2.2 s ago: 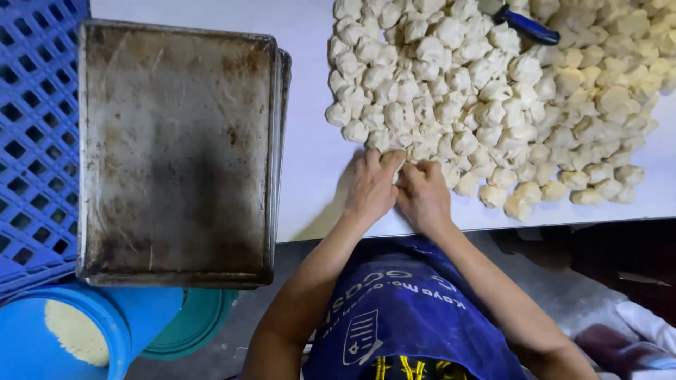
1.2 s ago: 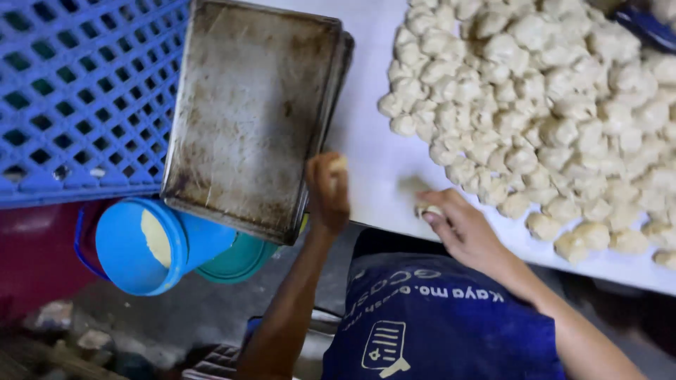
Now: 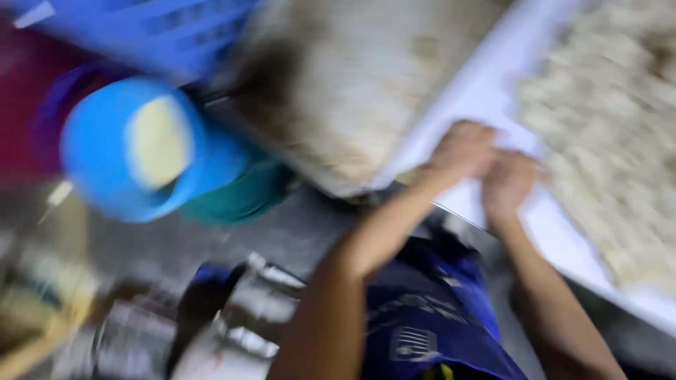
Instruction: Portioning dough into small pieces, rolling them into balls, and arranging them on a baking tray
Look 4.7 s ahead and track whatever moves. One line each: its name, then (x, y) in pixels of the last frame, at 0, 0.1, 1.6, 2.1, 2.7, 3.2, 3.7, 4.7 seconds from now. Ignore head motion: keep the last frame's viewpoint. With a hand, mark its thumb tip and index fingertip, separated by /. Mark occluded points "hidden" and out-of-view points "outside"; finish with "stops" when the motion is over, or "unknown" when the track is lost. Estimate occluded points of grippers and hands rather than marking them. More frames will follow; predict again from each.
left hand: (496, 157)/(491, 137) (471, 176)/(469, 170) unknown
right hand: (509, 157)/(501, 164) (475, 181)/(481, 194) unknown

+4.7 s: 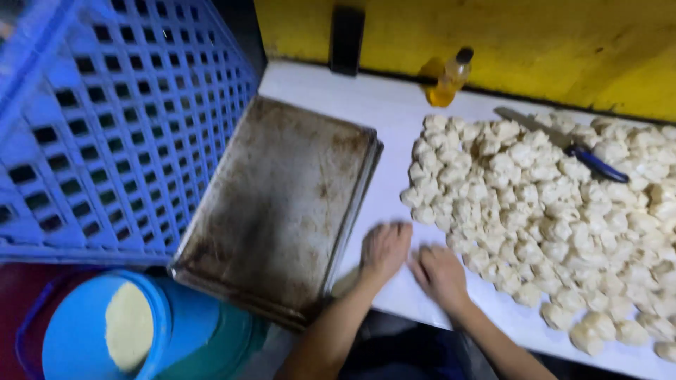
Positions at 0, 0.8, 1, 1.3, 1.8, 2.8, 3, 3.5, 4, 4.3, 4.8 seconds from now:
small dough ball: hidden hidden hidden hidden (230, 267) (228, 244) stops
small dough ball: hidden hidden hidden (430, 279) (240, 211) (240, 217) stops
small dough ball: hidden hidden hidden hidden hidden (433, 253) (413, 268) hidden hidden hidden hidden
left hand: (404, 242)/(403, 241) (413, 232)/(412, 228) (413, 243)/(413, 235) (360, 284)/(361, 270) (237, 266)/(217, 255) (411, 211)/(411, 191) (417, 205)/(412, 184) (396, 259)/(395, 250) (407, 251)/(405, 237) (403, 249)/(397, 238) (412, 252)/(405, 244)
right hand: (409, 273)/(423, 271) (413, 256)/(421, 254) (413, 277)/(427, 281) (414, 300)/(415, 271) (230, 238)/(226, 207) (433, 261)/(437, 243) (414, 273)/(421, 256) (417, 283)/(429, 279) (414, 267)/(424, 272) (417, 266)/(430, 271) (411, 268)/(423, 273)

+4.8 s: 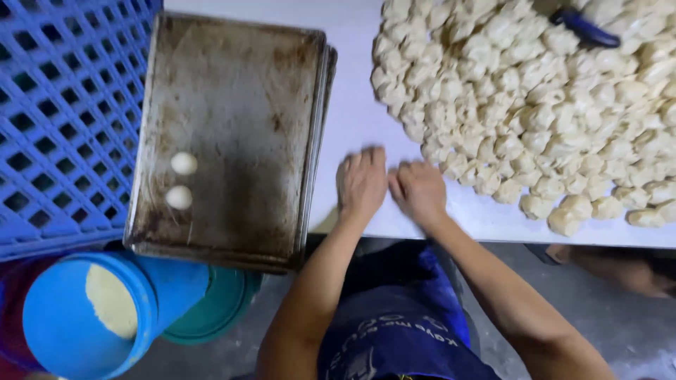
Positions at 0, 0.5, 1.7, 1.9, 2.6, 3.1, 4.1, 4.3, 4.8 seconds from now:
small dough ball: hidden hidden hidden hidden (416, 204) (205, 172) (217, 167) stops
small dough ball: hidden hidden hidden hidden hidden hidden hidden (384, 81) (372, 157)
left hand: (388, 164)/(379, 155) (375, 179)/(374, 169) (386, 153)/(383, 149) (361, 190)/(362, 176) (363, 199)/(370, 184) (227, 202)/(200, 188) (348, 161)/(343, 151) (396, 98)/(399, 78) (390, 161)/(370, 141)
right hand: (389, 181)/(403, 184) (397, 208)/(414, 208) (390, 175)/(407, 180) (414, 218)/(432, 220) (415, 215)/(411, 194) (199, 187)/(192, 165) (405, 187)/(408, 177) (406, 182)/(410, 175) (421, 124)/(427, 100)

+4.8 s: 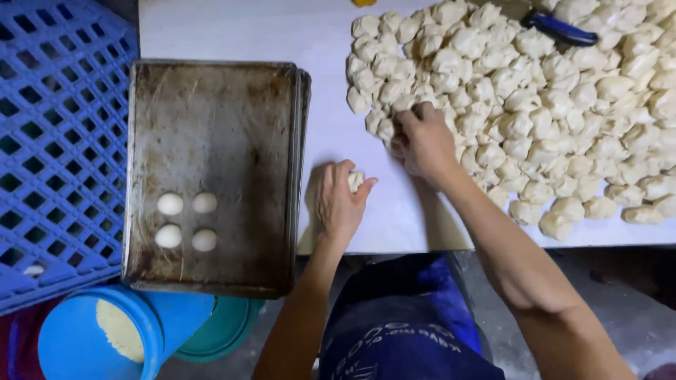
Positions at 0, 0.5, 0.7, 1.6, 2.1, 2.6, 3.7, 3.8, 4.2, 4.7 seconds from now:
small dough ball: (402, 129) hidden hidden hidden hidden hidden hidden hidden hidden (404, 241)
left hand: (374, 182)/(351, 165) (371, 183)/(361, 172) (350, 205)/(347, 207) (351, 177)/(346, 163) (367, 160)/(360, 151) (360, 181)/(356, 169) (361, 177)/(359, 168) (369, 176)/(363, 165) (373, 180)/(374, 166) (327, 247)/(322, 225)
right hand: (403, 142)/(406, 119) (371, 193)/(386, 191) (385, 225)/(398, 221) (383, 197)/(396, 199) (375, 186)/(391, 191) (376, 212)/(391, 213) (387, 204)/(401, 203) (380, 204)/(394, 203) (388, 209)/(396, 207) (390, 248)/(385, 222)

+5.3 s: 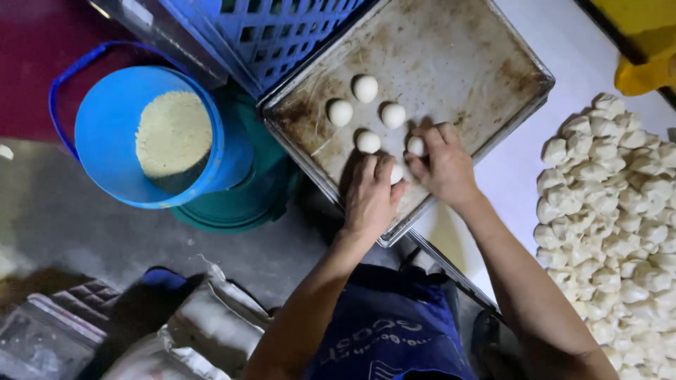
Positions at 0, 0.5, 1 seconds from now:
left hand: (408, 183)/(392, 150) (375, 146)/(365, 119) (344, 119)/(339, 94)
right hand: (409, 156)/(416, 127) (385, 125)/(382, 96) (360, 94)/(351, 72)

